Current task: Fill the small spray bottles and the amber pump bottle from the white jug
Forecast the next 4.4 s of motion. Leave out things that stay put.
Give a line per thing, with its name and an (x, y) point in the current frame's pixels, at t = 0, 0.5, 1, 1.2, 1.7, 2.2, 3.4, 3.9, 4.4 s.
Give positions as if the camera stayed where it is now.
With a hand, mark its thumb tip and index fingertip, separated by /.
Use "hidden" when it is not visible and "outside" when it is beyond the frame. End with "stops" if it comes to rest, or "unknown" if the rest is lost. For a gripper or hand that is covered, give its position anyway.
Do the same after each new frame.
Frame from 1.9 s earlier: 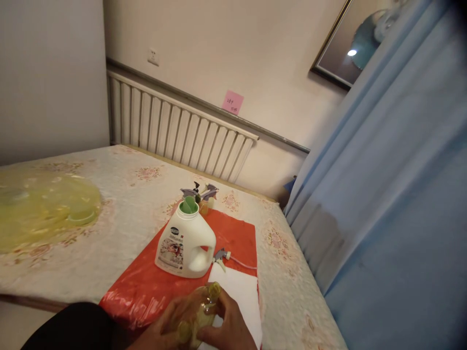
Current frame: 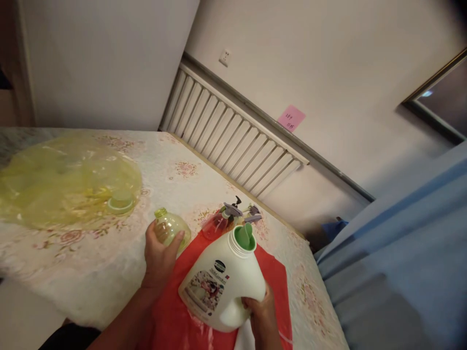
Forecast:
white detergent jug: (225, 281) (224, 271) (285, 310) (307, 341) outside outside outside stops
round yellow spray bottle: (171, 231) (167, 227) (202, 248) (217, 267) (226, 291) (225, 297) stops
left hand: (181, 228)/(158, 219) (178, 226)/(152, 218) (207, 255)/(200, 229) (218, 280)/(219, 245) (221, 307)/(233, 270) (215, 315)/(230, 273) (216, 317)/(233, 280) stops

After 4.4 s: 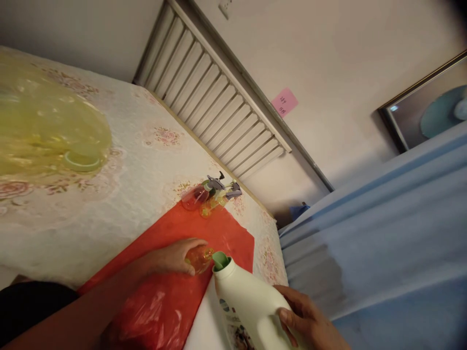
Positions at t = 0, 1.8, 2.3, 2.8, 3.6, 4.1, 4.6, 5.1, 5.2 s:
white detergent jug: (253, 311) (255, 311) (255, 311) (256, 311) (258, 313) (262, 317) (265, 319) stops

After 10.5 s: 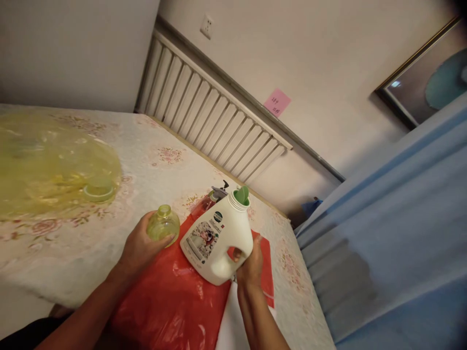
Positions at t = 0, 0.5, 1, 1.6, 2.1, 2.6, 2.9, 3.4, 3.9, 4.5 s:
round yellow spray bottle: (163, 226) (167, 242) (196, 306) (210, 309) (211, 312) (213, 312) (212, 316) (212, 315) stops
grey trigger spray head with tube: hidden (241, 275) (240, 274) (267, 267) (301, 275) (252, 294) (237, 301) (239, 304) (232, 303) (241, 307)
left hand: (170, 229)/(158, 211) (175, 250)/(165, 225) (201, 319)/(197, 282) (208, 327)/(209, 285) (211, 331)/(208, 285) (212, 332)/(213, 288) (219, 332)/(216, 290) (220, 331)/(216, 290) (221, 327)/(216, 291) (216, 330)/(215, 289)
right hand: (259, 235)/(243, 252) (249, 243)/(247, 252) (250, 277)/(247, 274) (268, 269)/(266, 261) (283, 274)/(280, 271) (244, 301)/(242, 290) (235, 310)/(229, 301) (233, 312)/(229, 305) (227, 308)/(228, 301) (233, 314)/(227, 303)

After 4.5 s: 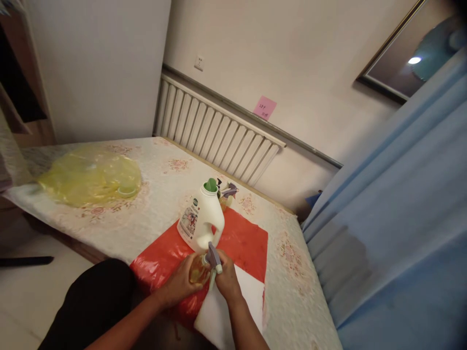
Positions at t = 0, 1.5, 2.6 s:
left hand: (202, 282)/(203, 255) (203, 274)/(204, 252) (204, 264)/(207, 254)

